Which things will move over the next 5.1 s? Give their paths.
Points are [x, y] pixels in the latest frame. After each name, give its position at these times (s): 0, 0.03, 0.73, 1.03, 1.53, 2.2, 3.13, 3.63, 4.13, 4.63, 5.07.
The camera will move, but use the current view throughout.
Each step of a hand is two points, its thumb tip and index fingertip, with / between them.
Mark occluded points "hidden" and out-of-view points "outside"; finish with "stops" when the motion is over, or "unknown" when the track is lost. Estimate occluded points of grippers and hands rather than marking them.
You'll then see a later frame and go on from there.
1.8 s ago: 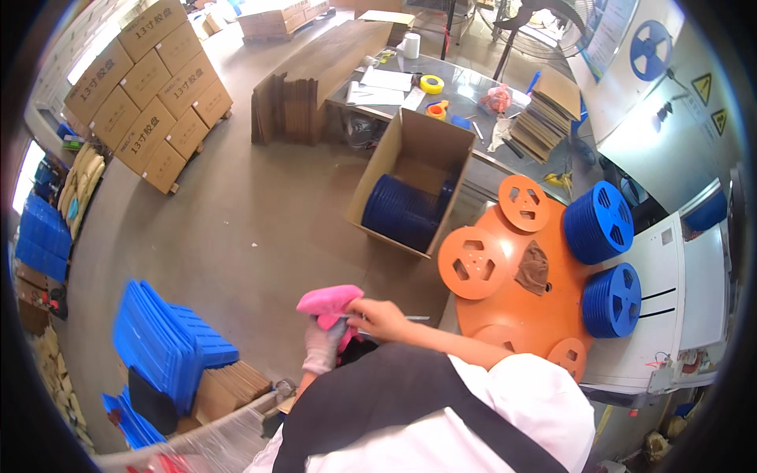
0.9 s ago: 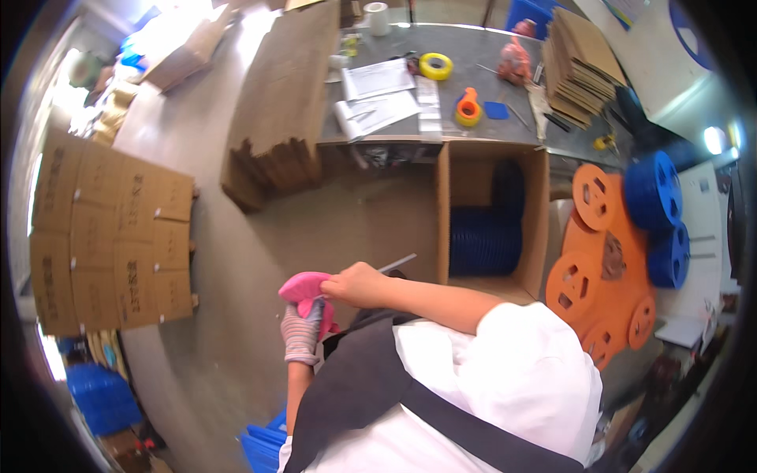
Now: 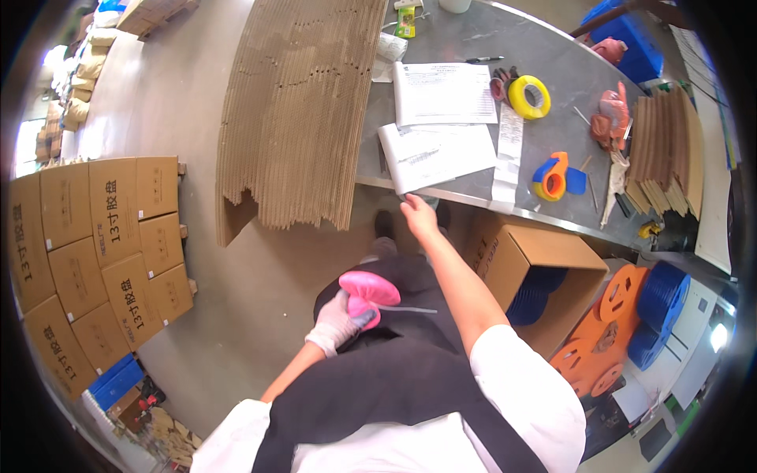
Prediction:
pink cloth-wrapped pad: [367, 293] [367, 295] [368, 299] [365, 302] [362, 301] [377, 237] [507, 212] [494, 196] [470, 192] [464, 189] [459, 178]
white zip tie tail: [405, 309] [405, 309] [410, 312] [407, 314] [407, 317] [419, 246] [562, 219] [524, 206] [499, 199] [490, 195] [486, 184]
flat dark metal blade: [382, 156] [382, 156] [384, 152] [382, 164] [381, 167] [517, 208] [568, 245] [530, 203] [504, 197] [495, 196] [485, 190]
left hand: [375, 314]/[355, 289] [374, 312]/[355, 288] [377, 311]/[360, 298] [373, 313]/[356, 301] [369, 315]/[352, 300] [376, 253]/[380, 249] [507, 224]/[509, 231] [508, 221]/[493, 208] [480, 221]/[461, 209] [471, 215]/[453, 207] [470, 212]/[439, 195]
right hand: [402, 204]/[408, 195] [396, 202]/[403, 192] [383, 174]/[391, 161] [392, 192]/[389, 172] [394, 191]/[392, 179] [512, 223]/[509, 223] [540, 247]/[548, 243] [522, 226]/[525, 213] [507, 220]/[507, 208] [500, 217]/[501, 214] [493, 207]/[493, 204]

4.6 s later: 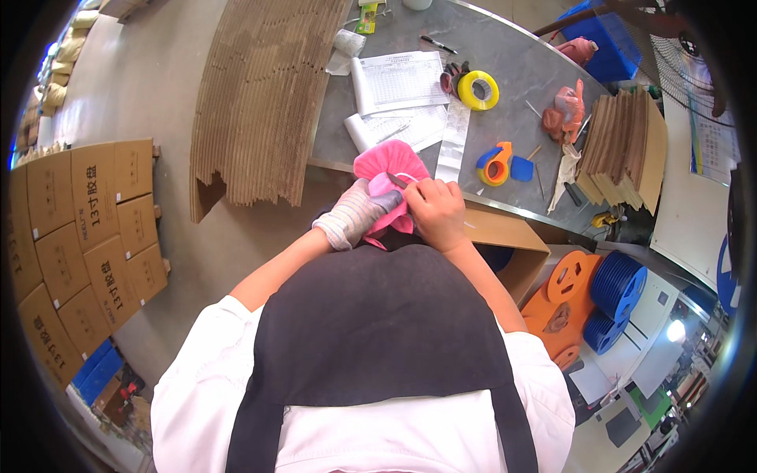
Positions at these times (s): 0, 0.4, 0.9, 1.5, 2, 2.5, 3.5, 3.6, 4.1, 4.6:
pink cloth-wrapped pad: [389, 174] [385, 165] [379, 162] [376, 159] [372, 166] [367, 164] [369, 161] [367, 160] [340, 157] [337, 210]
white zip tie tail: [413, 179] [408, 169] [404, 166] [400, 157] [396, 167] [397, 170] hidden hidden [424, 188] [428, 162]
flat dark metal blade: [397, 181] [387, 180] [376, 186] [361, 190] [358, 200] [365, 203] [373, 170] [376, 164] [454, 186] [467, 143]
left hand: [393, 195]/[382, 188] [392, 193]/[370, 178] [386, 189]/[369, 177] [387, 185]/[372, 171] [379, 190]/[364, 180] [374, 191]/[358, 177] [372, 185]/[359, 173] [372, 184]/[359, 170] [340, 179]/[336, 164] [335, 226]/[329, 217]
right hand: [413, 197]/[414, 195] [408, 189]/[407, 187] [403, 187]/[403, 188] [392, 181]/[391, 179] [394, 189]/[393, 189] [395, 192]/[395, 190] [393, 170]/[396, 162] [394, 165]/[399, 158] [462, 172]/[460, 172] [461, 154]/[465, 154]

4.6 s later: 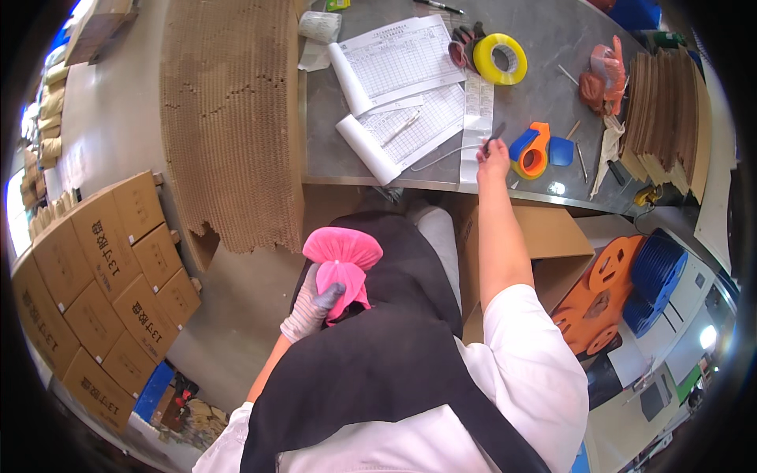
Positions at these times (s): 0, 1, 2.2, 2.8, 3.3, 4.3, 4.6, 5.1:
pink cloth-wrapped pad: [342, 259] [394, 254] [406, 442] [469, 442] [511, 430] [542, 433] [545, 429] [563, 433]
white zip tie tail: [450, 154] [465, 228] [331, 383] [415, 402] hidden hidden hidden hidden
flat dark metal blade: [496, 135] [517, 131] hidden hidden hidden hidden hidden hidden
left hand: [340, 286]/[335, 263] [390, 283]/[388, 255] [399, 448]/[402, 434] [464, 447]/[465, 437] [508, 433]/[504, 428] [537, 438]/[542, 429] [541, 432]/[549, 426] [558, 437]/[566, 431]
right hand: [487, 142]/[492, 139] [474, 206]/[479, 205] [325, 373]/[326, 373] [405, 401]/[403, 399] [465, 414]/[463, 415] [522, 430]/[524, 422] [541, 430]/[544, 424] [558, 434]/[560, 430]

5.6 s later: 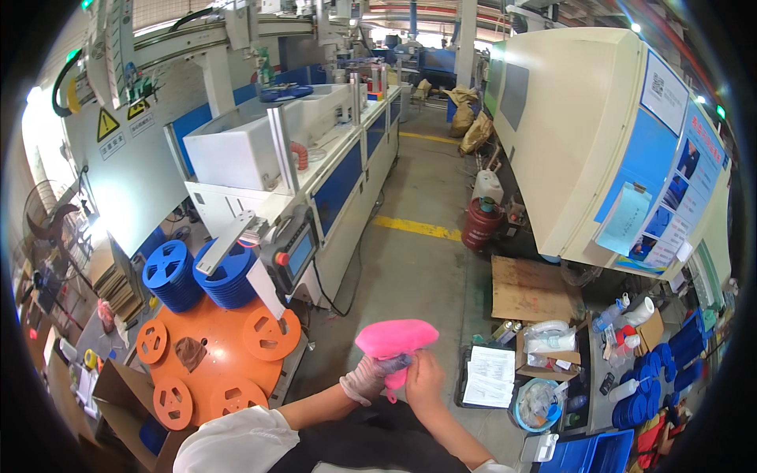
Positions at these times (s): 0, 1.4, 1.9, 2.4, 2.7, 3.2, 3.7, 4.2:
pink cloth-wrapped pad: [396, 343] [305, 311] [390, 224] [389, 177] [410, 149] [392, 117] [381, 109] [376, 103]
left hand: [406, 359]/[412, 352] [319, 334]/[318, 318] [401, 238]/[397, 230] [402, 177]/[400, 180] [414, 146]/[411, 142] [397, 121]/[394, 119] [387, 111]/[384, 108] [382, 104]/[377, 100]
right hand: [413, 359]/[412, 353] [314, 339]/[310, 326] [386, 247]/[384, 242] [394, 196]/[395, 191] [412, 167]/[413, 170] [413, 138]/[414, 140] [388, 112]/[387, 112] [370, 105]/[372, 103]

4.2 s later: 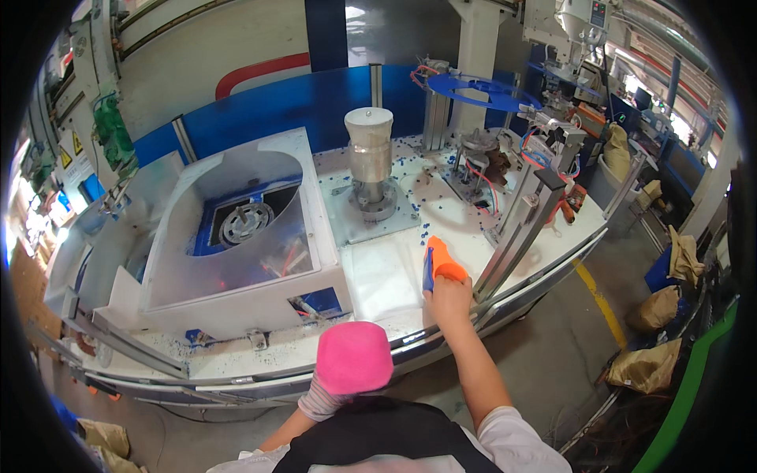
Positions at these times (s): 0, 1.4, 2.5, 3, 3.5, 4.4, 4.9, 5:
pink cloth-wrapped pad: [354, 358] [459, 349] [447, 347] [450, 357] [448, 359] [420, 364] [416, 352] [419, 352]
orange and blue tape dispenser: [442, 268] [485, 390] [476, 384] [463, 393] [468, 394] [476, 383] [474, 411] [476, 412]
left hand: [380, 371]/[378, 343] [465, 368]/[463, 336] [456, 363]/[453, 341] [450, 383]/[458, 360] [443, 391]/[455, 372] [417, 405]/[439, 378] [417, 377]/[423, 369] [421, 375]/[426, 369]
right hand: [425, 295]/[441, 288] [501, 419]/[504, 396] [493, 396]/[485, 375] [472, 406]/[473, 380] [473, 416]/[478, 385] [474, 405]/[484, 386] [481, 419]/[475, 421] [479, 430]/[477, 423]

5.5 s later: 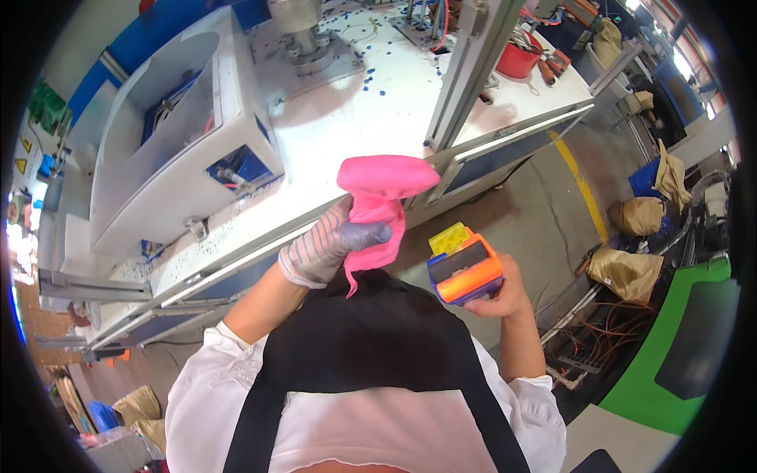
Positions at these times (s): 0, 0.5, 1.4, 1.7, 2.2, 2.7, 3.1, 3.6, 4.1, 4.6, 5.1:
pink cloth-wrapped pad: [382, 192] [414, 236] [398, 252] [388, 251] [387, 217] [389, 218] [345, 245] [230, 249] [233, 276] [235, 276] [250, 288]
orange and blue tape dispenser: [465, 267] [434, 286] [428, 300] [440, 291] [448, 276] [441, 265] [388, 176] [264, 198] [256, 222] [257, 220] [275, 235]
left hand: [386, 232]/[392, 196] [400, 289]/[418, 236] [397, 298]/[407, 259] [385, 289]/[398, 256] [386, 248]/[392, 210] [382, 258]/[393, 239] [374, 250]/[372, 196] [244, 247]/[250, 215] [241, 262]/[248, 245] [241, 267]/[249, 249] [253, 289]/[260, 267]
right hand: [465, 307]/[460, 271] [442, 309]/[432, 277] [439, 326]/[428, 288] [450, 320]/[441, 282] [452, 315]/[450, 276] [444, 304]/[443, 263] [396, 228]/[392, 206] [309, 92]/[318, 59] outside outside outside

